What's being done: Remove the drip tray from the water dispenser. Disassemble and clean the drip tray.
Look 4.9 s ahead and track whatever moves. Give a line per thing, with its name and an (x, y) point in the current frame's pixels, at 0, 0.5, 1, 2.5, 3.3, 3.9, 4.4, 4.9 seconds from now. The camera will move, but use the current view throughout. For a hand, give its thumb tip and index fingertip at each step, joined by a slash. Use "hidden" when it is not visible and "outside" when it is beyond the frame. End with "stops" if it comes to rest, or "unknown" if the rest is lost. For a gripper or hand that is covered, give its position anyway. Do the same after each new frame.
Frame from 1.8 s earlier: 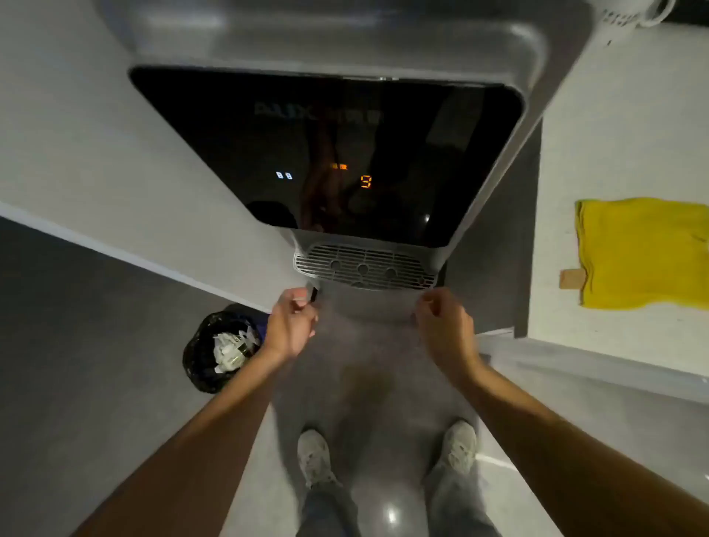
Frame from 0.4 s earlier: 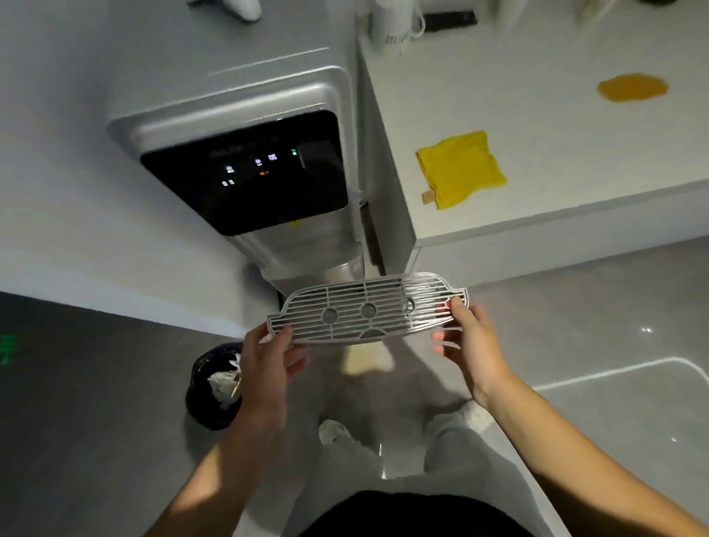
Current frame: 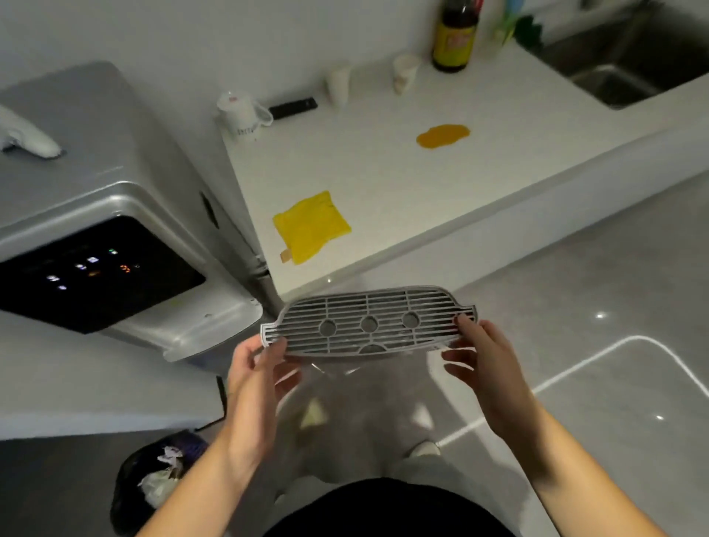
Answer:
gray plastic drip tray basin: (370, 330) (600, 248) outside outside (700, 8) (673, 12) (660, 20) (671, 16)
slotted drip tray grate with red float: (370, 322) (624, 230) outside outside outside outside outside outside
left hand: (282, 341)/(279, 340) (511, 225)/(506, 224) (635, 149)/(623, 148) (679, 18)/(683, 27) (672, 8)/(663, 19) (641, 20)/(647, 17) (630, 24)/(632, 26) (651, 9)/(639, 19)
right hand: (460, 317)/(452, 327) (701, 272)/(680, 283) outside outside outside (692, 2)/(686, 6) outside outside

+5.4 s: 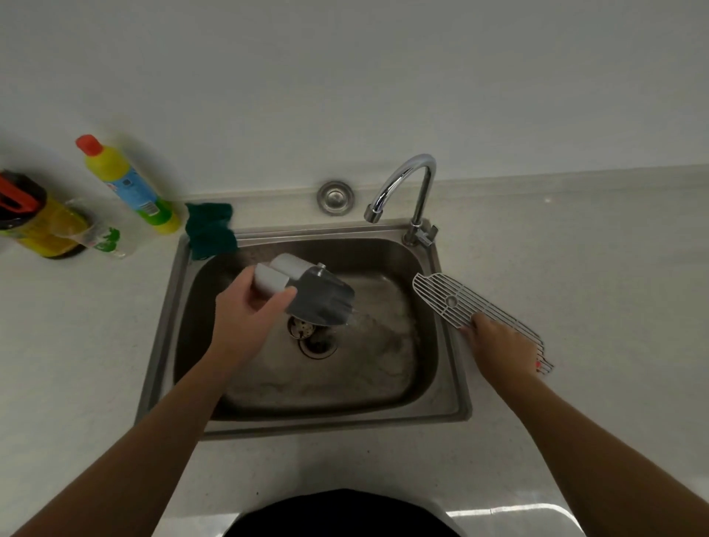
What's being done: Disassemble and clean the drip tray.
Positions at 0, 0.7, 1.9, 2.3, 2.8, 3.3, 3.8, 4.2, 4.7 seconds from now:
gray plastic drip tray basin: (308, 291) (306, 287) (333, 263) (352, 271) (341, 270) (315, 272) (341, 275) (338, 267) (323, 276)
slotted drip tray grate with red float: (480, 319) (425, 272) stops
chrome faucet handle: (430, 235) (431, 236) (420, 232) stops
left hand: (289, 289)/(279, 273) (231, 282)/(245, 283) (248, 262)/(272, 264) (278, 278)/(300, 284) (269, 262)/(278, 271) (250, 285)/(237, 261) (271, 287)/(284, 285) (265, 268)/(255, 240) (256, 294)/(272, 295)
right hand: (465, 328)/(479, 336) (426, 257)/(436, 237) (420, 246)/(429, 244) (424, 232)/(407, 256) (416, 272)/(408, 277) (379, 269)/(385, 263) (415, 264)/(411, 243) (417, 263)/(413, 259) (378, 247)/(381, 230)

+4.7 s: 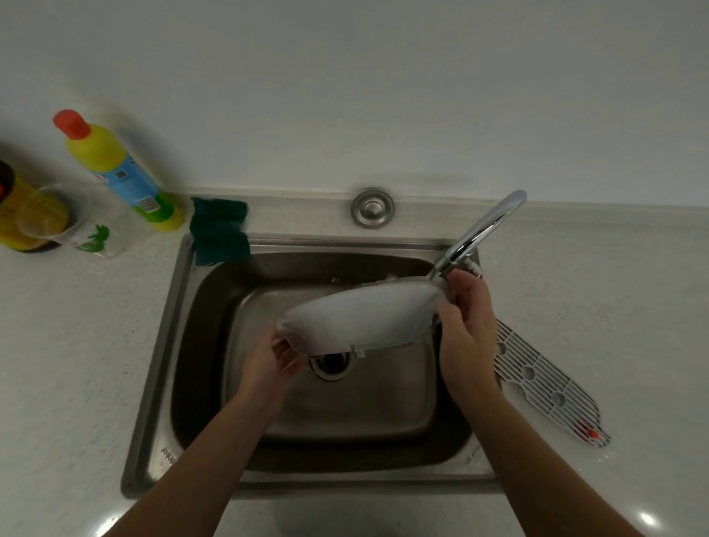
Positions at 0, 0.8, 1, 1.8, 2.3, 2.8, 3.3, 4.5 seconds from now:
gray plastic drip tray basin: (363, 317) (371, 315) (340, 303) (314, 297) (297, 328) (201, 347) (88, 342) (76, 346)
slotted drip tray grate with red float: (539, 381) (539, 381) (539, 381) (539, 381) (498, 392) (460, 402) (305, 406) (338, 372)
left hand: (277, 323)/(293, 323) (307, 298)/(301, 283) (313, 282)/(285, 231) (318, 342)/(318, 277) (311, 373)/(289, 303) (131, 355)/(50, 334) (11, 384)/outside (268, 338)/(277, 337)
right hand: (442, 299)/(445, 274) (402, 361)/(440, 304) (404, 371)/(423, 322) (460, 271)/(457, 266) (463, 350)/(454, 329) (413, 306)/(425, 309) (394, 345)/(386, 354) (438, 331)/(421, 340)

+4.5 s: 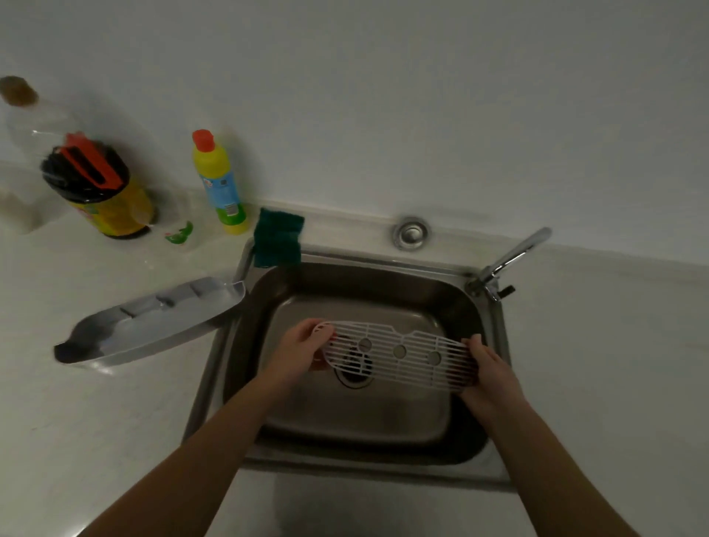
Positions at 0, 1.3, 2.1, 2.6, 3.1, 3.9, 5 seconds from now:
slotted drip tray grate with red float: (399, 354) (442, 304) (456, 306) (399, 305) (423, 310) (430, 288) (466, 306)
left hand: (328, 328)/(336, 327) (352, 292)/(365, 292) (363, 306)/(367, 304) (304, 299)/(310, 295) (413, 306)/(415, 302) (340, 281)/(355, 292) (378, 297)/(392, 276)
right hand: (470, 339)/(454, 345) (506, 307)/(494, 318) (521, 302)/(510, 306) (456, 315)/(448, 319) (457, 287)/(454, 287) (484, 307)/(478, 304) (527, 334)/(524, 323)

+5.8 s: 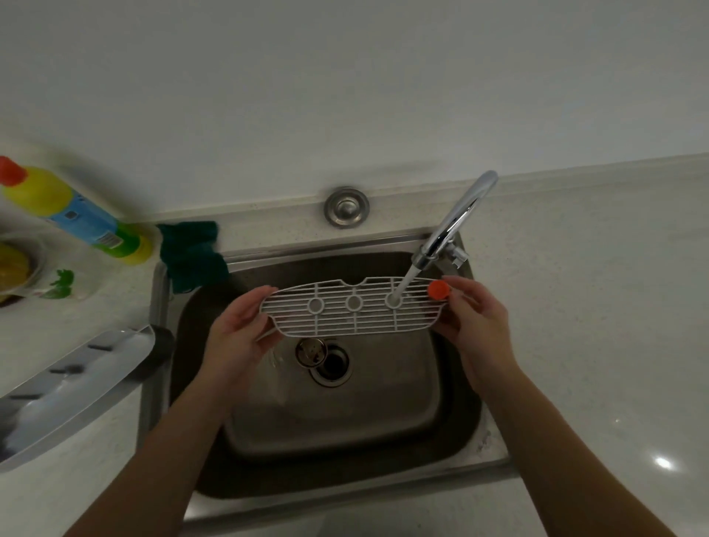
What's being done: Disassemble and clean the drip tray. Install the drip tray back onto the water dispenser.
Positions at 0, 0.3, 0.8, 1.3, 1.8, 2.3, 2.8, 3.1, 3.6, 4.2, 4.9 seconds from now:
slotted drip tray grate with red float: (354, 306) (320, 314) (370, 314) (407, 319) (312, 320) (295, 345) (279, 413) (270, 463) (147, 439) (3, 403) (54, 395)
left hand: (262, 316)/(273, 293) (224, 336)/(234, 313) (278, 323)/(291, 335) (326, 299)/(332, 318) (231, 348)/(246, 345) (212, 349)/(226, 351) (242, 406)/(244, 418) (230, 451)/(234, 464) (4, 521)/(32, 508) outside outside
right hand: (451, 294)/(444, 282) (410, 300)/(399, 285) (461, 291)/(457, 304) (485, 331)/(473, 339) (419, 284)/(407, 283) (431, 272)/(434, 267) (390, 404)/(387, 402) (384, 406)/(380, 404) (271, 368)/(264, 371) (104, 338)/(96, 336) (137, 331)/(139, 333)

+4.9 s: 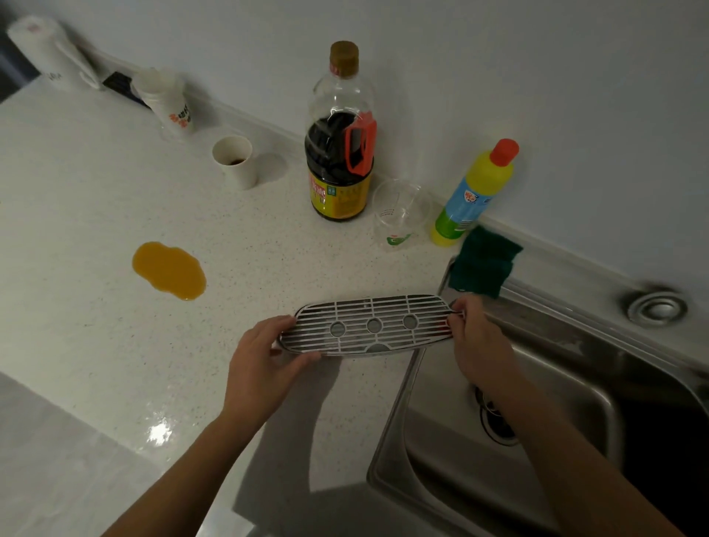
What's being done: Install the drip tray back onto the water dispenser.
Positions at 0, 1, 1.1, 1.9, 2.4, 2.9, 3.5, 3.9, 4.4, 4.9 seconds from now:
gray plastic drip tray basin: (372, 331) (371, 334) (363, 342) outside outside outside outside outside outside outside
slotted drip tray grate with red float: (373, 324) (370, 329) (363, 339) outside outside outside outside outside outside outside
left hand: (311, 351)/(294, 320) (280, 325)/(294, 320) (268, 333)/(279, 322) outside outside outside outside outside outside outside
right hand: (452, 313)/(450, 314) (452, 331)/(444, 339) (453, 344)/(442, 351) outside/(138, 533) outside outside outside outside outside outside

